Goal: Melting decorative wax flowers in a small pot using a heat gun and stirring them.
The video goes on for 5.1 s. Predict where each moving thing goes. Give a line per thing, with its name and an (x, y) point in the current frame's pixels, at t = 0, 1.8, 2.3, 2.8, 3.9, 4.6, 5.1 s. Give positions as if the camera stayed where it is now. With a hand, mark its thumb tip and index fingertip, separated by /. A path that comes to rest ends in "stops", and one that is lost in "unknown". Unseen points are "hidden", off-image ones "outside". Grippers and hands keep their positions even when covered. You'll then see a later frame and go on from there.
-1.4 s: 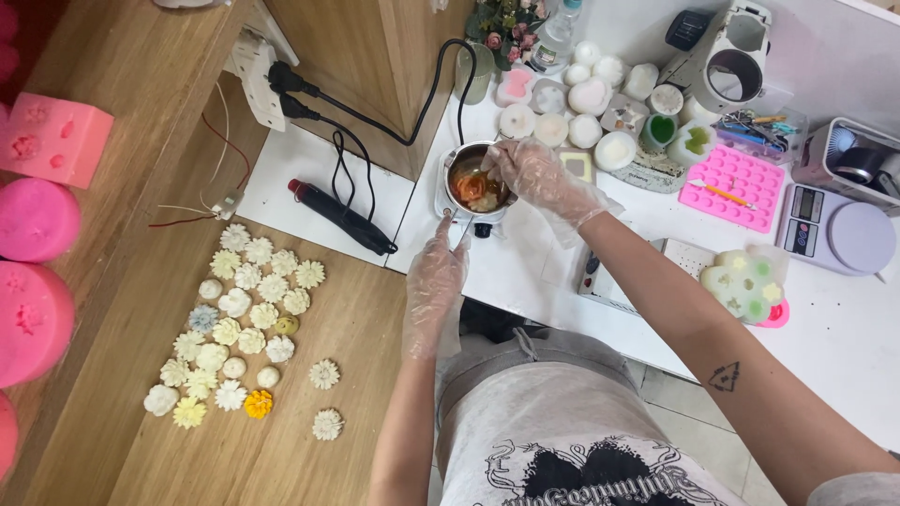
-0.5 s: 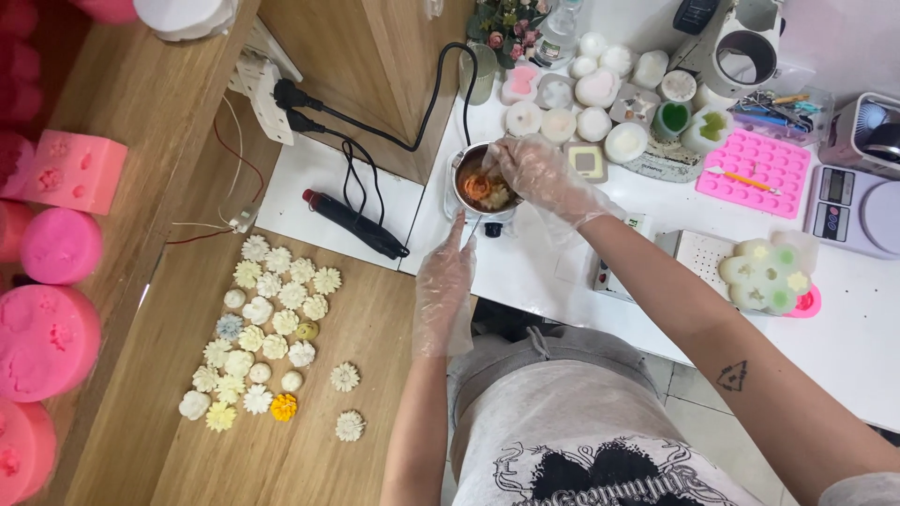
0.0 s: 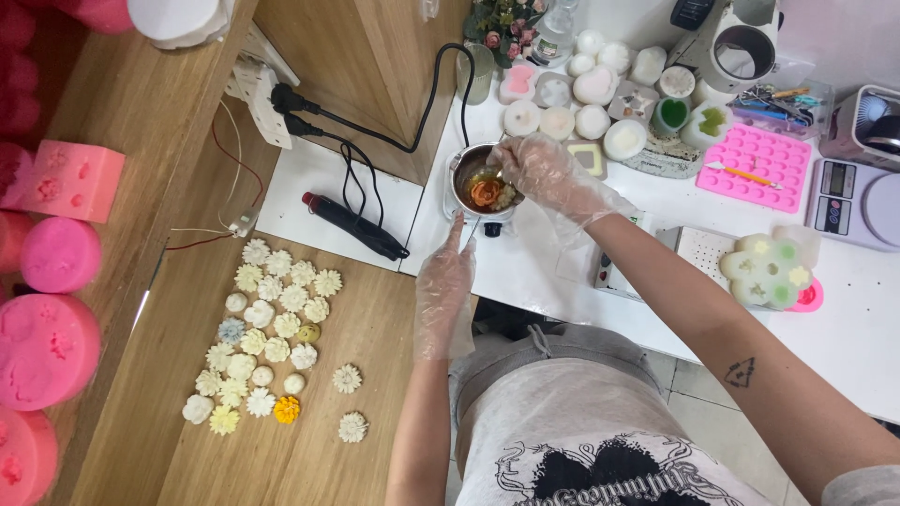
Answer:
small metal stirring spoon: (499, 176) (493, 179) (484, 148) hidden (509, 158) (518, 171) (517, 168)
orange wax flower: (484, 193) (479, 193) (466, 156) (475, 170) (490, 174) (502, 188) (490, 169)
cream wax flower: (503, 195) (501, 196) hidden hidden (491, 154) (498, 166) (489, 145)
right hand: (502, 155)/(499, 161) (502, 172)/(499, 171) (523, 164)/(515, 161) (523, 152)/(508, 155) (516, 139)/(516, 145) (527, 152)/(527, 157) (525, 150)/(519, 159)

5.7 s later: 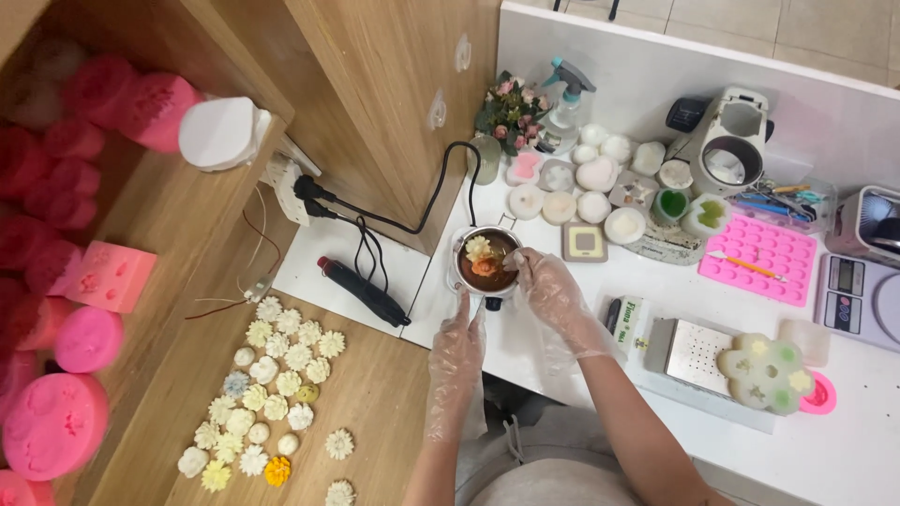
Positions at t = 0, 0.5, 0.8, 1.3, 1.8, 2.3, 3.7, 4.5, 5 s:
small metal stirring spoon: (509, 264) (507, 266) (501, 268) (499, 267) (501, 264) (498, 267) (488, 271) (493, 273) (499, 273)
cream wax flower: (480, 249) (479, 257) (475, 255) (472, 253) (471, 254) (462, 266) (488, 287) (482, 261) (467, 272)
right hand: (516, 260)/(516, 262) (519, 253)/(513, 261) (511, 257)/(508, 263) (511, 259)/(509, 263) (516, 251)/(512, 256) (507, 260)/(502, 265) (493, 265)/(494, 264) (498, 263)/(503, 264) (506, 262)/(507, 266)

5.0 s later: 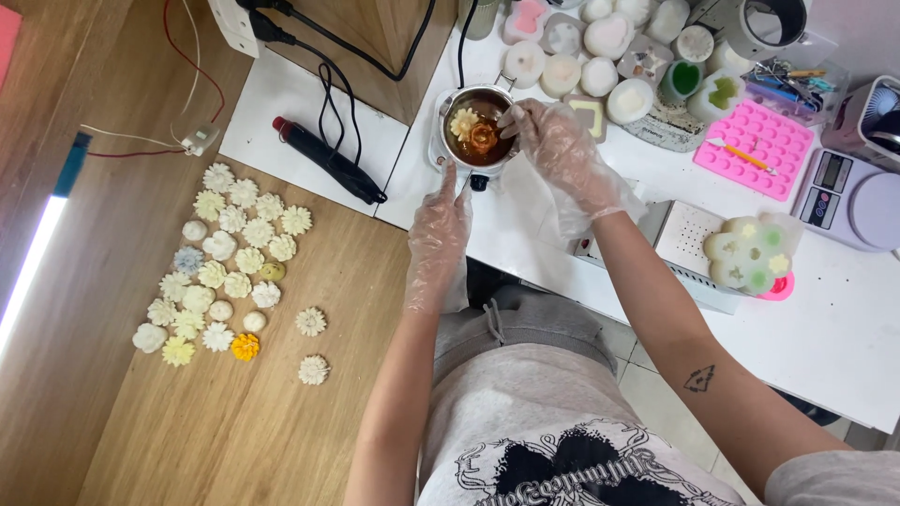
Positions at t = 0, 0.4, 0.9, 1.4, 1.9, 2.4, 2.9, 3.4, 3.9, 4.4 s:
small metal stirring spoon: (502, 128) (510, 126) (504, 124) (500, 135) (501, 129) (496, 123) (491, 120) (493, 117) (499, 115) (510, 112)
orange wax flower: (482, 136) (489, 134) (481, 133) (478, 126) (490, 116) (486, 121) (481, 118) (485, 115) (473, 111) (472, 143)
cream wax flower: (464, 124) (465, 127) (472, 147) (477, 148) (479, 136) (475, 135) (473, 138) (467, 132) (478, 135) (491, 129)
right hand: (514, 112)/(512, 120) (518, 113)/(521, 122) (512, 112)/(507, 122) (506, 129)/(511, 132) (507, 123)/(512, 121) (502, 120)/(507, 111) (496, 115)/(498, 121) (498, 108)/(498, 113) (513, 92)/(509, 105) (522, 91)/(521, 98)

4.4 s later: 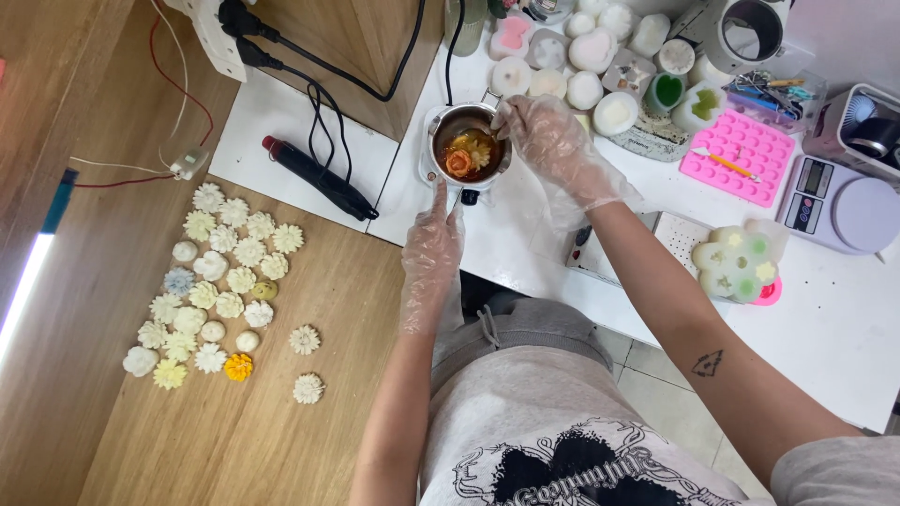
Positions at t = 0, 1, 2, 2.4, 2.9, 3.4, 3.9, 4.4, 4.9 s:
small metal stirring spoon: (495, 132) (481, 133) (473, 143) (488, 138) (481, 140) (477, 138) (484, 129) (495, 138) (488, 144)
orange wax flower: (458, 163) (464, 164) (464, 168) (473, 171) (477, 169) (481, 159) (488, 155) (470, 140) (470, 141)
cream wax flower: (477, 149) (461, 139) (457, 150) (481, 156) (472, 153) (462, 150) (470, 141) (468, 165) (471, 162)
right hand: (506, 112)/(506, 119) (486, 129)/(486, 125) (485, 128)/(488, 125) (495, 117)/(494, 133) (485, 123)/(484, 137) (481, 122)/(478, 140) (486, 113)/(490, 127) (498, 118)/(497, 127) (489, 131)/(492, 144)

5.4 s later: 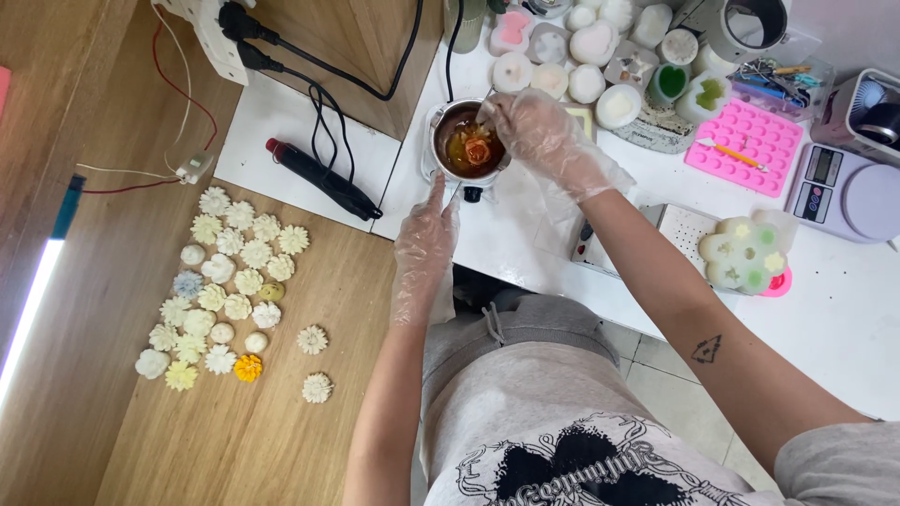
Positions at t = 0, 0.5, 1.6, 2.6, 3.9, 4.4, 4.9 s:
small metal stirring spoon: (482, 124) (480, 131) (520, 153) stops
left hand: (456, 206)/(439, 172) (457, 203)/(438, 169) (447, 240)/(392, 194) (412, 299)/(374, 271) (384, 361)/(330, 356) (345, 503)/outside outside
right hand: (493, 110)/(486, 116) (486, 114)/(485, 130) (535, 133)/(550, 119) (483, 199)/(465, 201) (482, 180)/(473, 191) (424, 236)/(417, 243) (466, 282)/(461, 293)

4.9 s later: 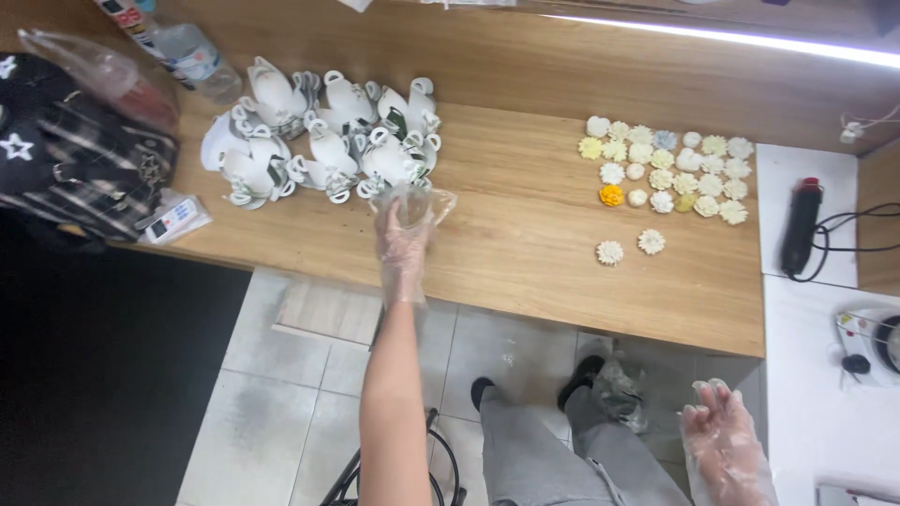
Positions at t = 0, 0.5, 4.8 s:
clear plastic bag: (418, 209) (589, 321) hidden
left hand: (432, 216)/(398, 197) (544, 326)/(519, 261) unknown
right hand: (739, 396)/(720, 392) (778, 422)/(752, 413) unknown

